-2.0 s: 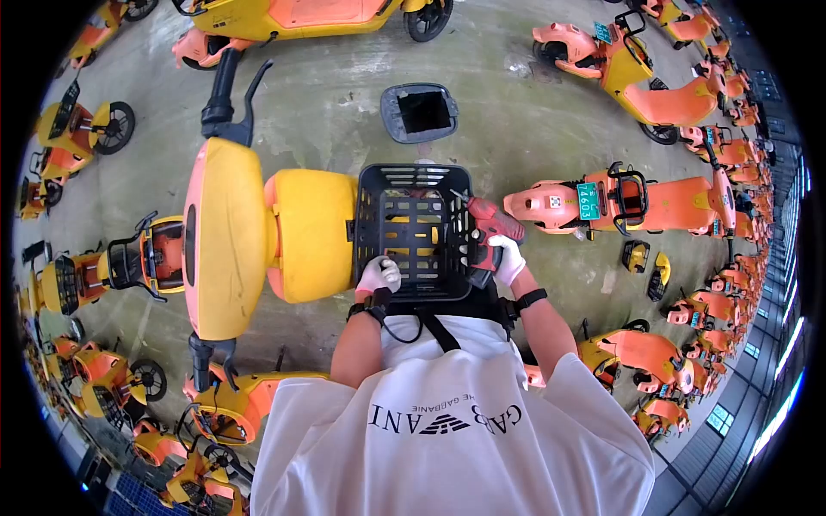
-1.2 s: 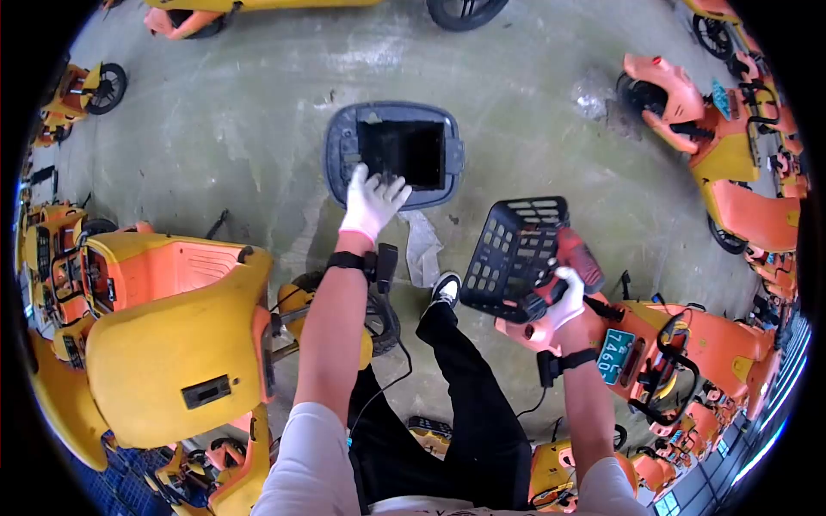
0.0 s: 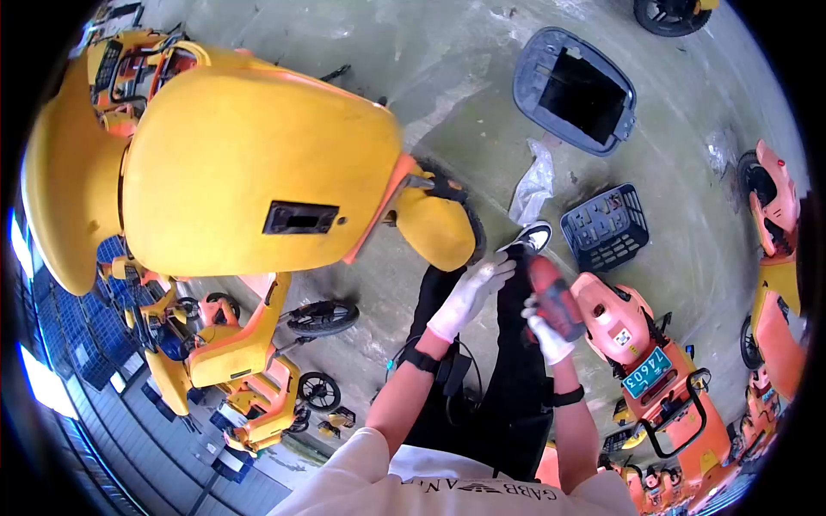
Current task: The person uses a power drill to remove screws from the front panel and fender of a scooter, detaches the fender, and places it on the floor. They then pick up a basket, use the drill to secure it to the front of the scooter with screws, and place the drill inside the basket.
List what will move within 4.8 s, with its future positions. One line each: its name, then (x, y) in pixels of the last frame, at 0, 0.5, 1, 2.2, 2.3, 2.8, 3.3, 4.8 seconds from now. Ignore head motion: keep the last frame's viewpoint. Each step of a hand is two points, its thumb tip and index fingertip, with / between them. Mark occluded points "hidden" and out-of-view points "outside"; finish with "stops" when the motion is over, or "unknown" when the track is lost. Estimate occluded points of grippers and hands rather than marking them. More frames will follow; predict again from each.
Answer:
red cordless drill: (552, 297) (409, 292) (412, 276) (425, 279) (438, 277) (439, 368) (310, 449) (533, 375)
left hand: (488, 265)/(506, 253) (373, 255)/(390, 242) (371, 243)/(380, 225) (332, 227)/(358, 212) (338, 229)/(357, 212) (373, 310)/(389, 299) (348, 400)/(352, 392) (440, 257)/(438, 245)
right hand: (530, 316)/(534, 296) (402, 318)/(405, 294) (401, 308)/(400, 279) (424, 294)/(420, 274) (436, 292)/(435, 274) (429, 383)/(421, 353) (323, 452)/(312, 421) (506, 389)/(515, 368)

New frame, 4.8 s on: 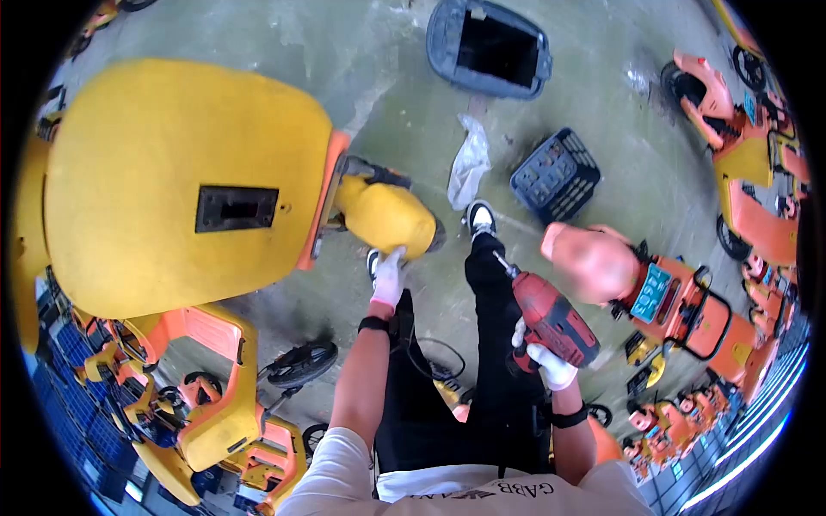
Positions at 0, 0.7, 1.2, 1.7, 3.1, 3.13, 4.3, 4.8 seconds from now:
red cordless drill: (551, 320) (360, 326) (348, 293) (353, 258) (358, 250) (358, 250) (356, 249) (369, 246)
left hand: (401, 246)/(395, 237) (335, 305)/(356, 295) (343, 289)/(345, 278) (344, 272)/(340, 253) (347, 266)/(344, 254) (347, 266)/(344, 253) (347, 265)/(345, 253) (357, 266)/(351, 250)
right hand: (527, 348)/(528, 320) (371, 338)/(376, 302) (350, 304)/(362, 286) (352, 278)/(357, 264) (356, 278)/(365, 267) (357, 277)/(364, 265) (357, 277)/(363, 262) (365, 268)/(366, 254)

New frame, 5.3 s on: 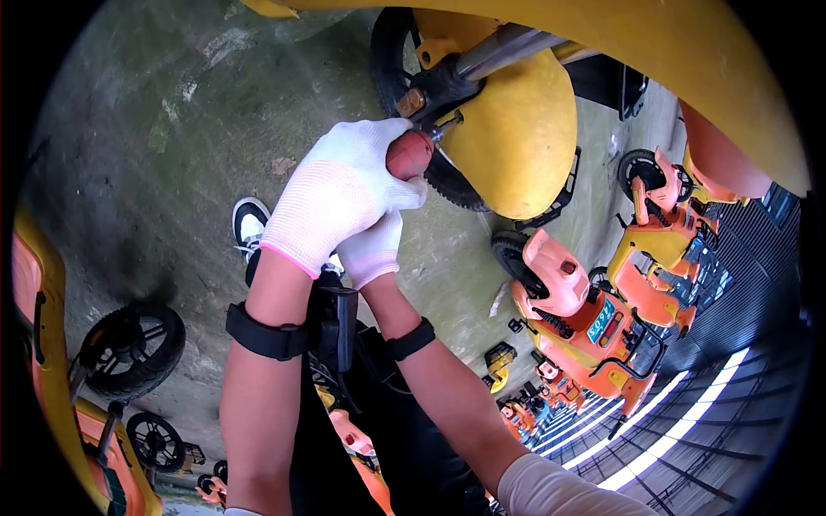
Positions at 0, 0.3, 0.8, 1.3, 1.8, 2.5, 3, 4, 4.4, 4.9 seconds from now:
red cordless drill: (407, 157) (409, 153) (381, 177) (410, 148) (411, 151) (429, 155) (431, 156) (354, 215) (352, 220) (339, 205)
small dark bolt: (458, 116) (458, 116) (458, 116) (458, 116) (458, 116) (458, 116) (458, 116) hidden hidden (310, 61)
left hand: (415, 181)/(409, 136) (414, 176)/(408, 131) (412, 167)/(408, 134) (419, 170)/(402, 136) (417, 171)/(402, 140) (421, 173)/(406, 143) (429, 179)/(420, 138) (481, 130)/(457, 125) (481, 139)/(457, 127) (299, 57)/(327, 53)
right hand: (332, 204)/(349, 179) (337, 205)/(360, 174) (333, 208)/(366, 184) (343, 205)/(355, 186) (342, 208)/(358, 185) (368, 197)/(343, 180) (356, 198)/(347, 178) (378, 200)/(374, 178) (368, 210)/(372, 182) (331, 230)/(350, 204)

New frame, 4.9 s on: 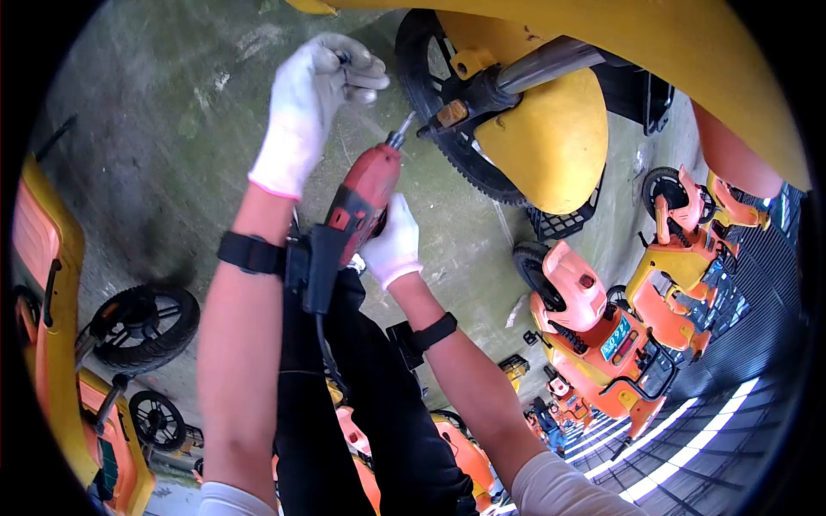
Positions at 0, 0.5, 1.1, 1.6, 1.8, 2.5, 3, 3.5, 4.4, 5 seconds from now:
red cordless drill: (364, 200) (386, 149) (380, 149) (379, 146) (377, 144) (379, 148) (375, 147) (379, 153) (376, 147) (383, 153)
left hand: (333, 53)/(360, 52) (383, 63)/(389, 86) (435, 117)/(401, 109) (431, 115)/(399, 105) (430, 113)/(398, 106) (432, 113)/(402, 105) (434, 101)/(404, 108) (434, 105)/(410, 110) (431, 104)/(407, 106) (439, 109)/(404, 100)
right hand: (355, 224)/(375, 200) (366, 172)/(393, 148) (355, 162)/(384, 135) (351, 162)/(385, 131) (352, 165)/(385, 132) (355, 161)/(385, 133) (350, 169)/(387, 142) (357, 174)/(387, 145) (352, 169)/(387, 141) (358, 159)/(373, 135)

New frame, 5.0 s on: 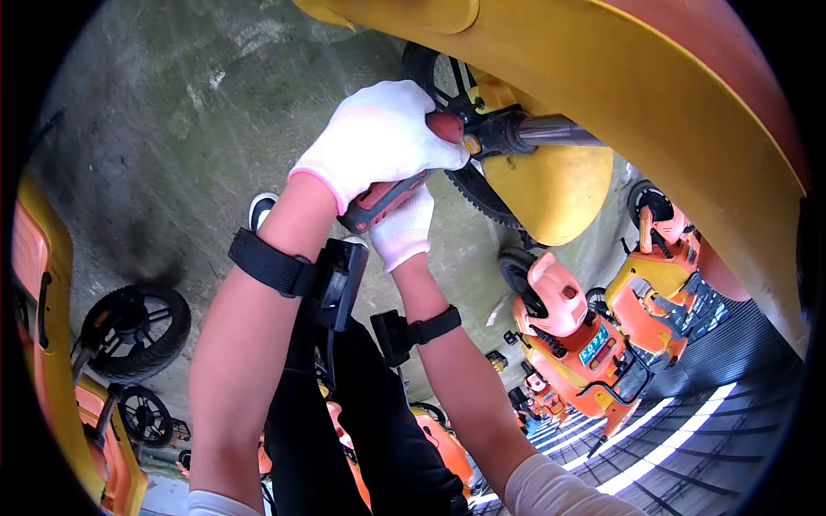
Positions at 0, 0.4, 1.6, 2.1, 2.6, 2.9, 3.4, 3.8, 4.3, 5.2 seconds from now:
red cordless drill: (394, 184) (393, 184) (366, 276) (475, 383) (503, 426) (584, 387) (697, 248) (713, 206) (643, 173) (586, 131)
yellow front fender: (551, 184) (551, 184) (551, 184) (551, 184) (551, 184) (551, 184) (560, 140) (519, 137) (503, 143) (496, 137)
left hand: (458, 153)/(421, 134) (458, 148)/(425, 132) (349, 158)/(333, 179) (487, 296)/(486, 301) (692, 206)/(684, 206) (695, 132)/(676, 136) (603, 207)/(597, 185) (570, 220)/(567, 199) (512, 247)/(475, 226) (527, 199)/(484, 149)
right hand: (366, 185)/(381, 159) (358, 180)/(366, 158) (366, 282)/(360, 264) (465, 411)/(465, 388) (495, 443)/(491, 433) (576, 414)/(573, 406) (697, 253)/(692, 240) (711, 224)/(712, 200) (648, 195)/(634, 170) (596, 156)/(579, 148)

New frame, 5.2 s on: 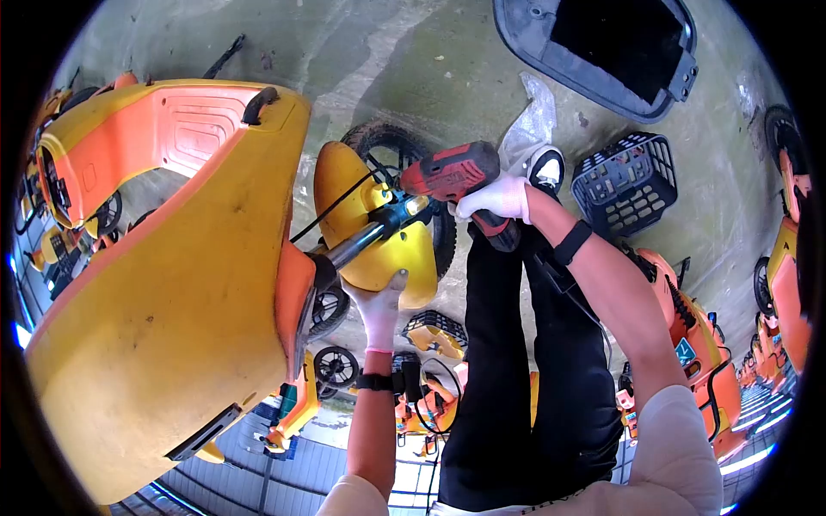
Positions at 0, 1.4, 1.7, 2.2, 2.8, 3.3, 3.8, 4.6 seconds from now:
red cordless drill: (458, 177) (454, 171) (454, 166) (451, 166) (452, 197) (452, 165) stops
right hand: (460, 210)/(455, 201) (459, 201)/(451, 203) (463, 197)/(455, 198) (463, 201)/(455, 197) (472, 220)/(457, 199) (464, 198)/(452, 193) (463, 186)/(456, 188) (466, 188)/(460, 192)

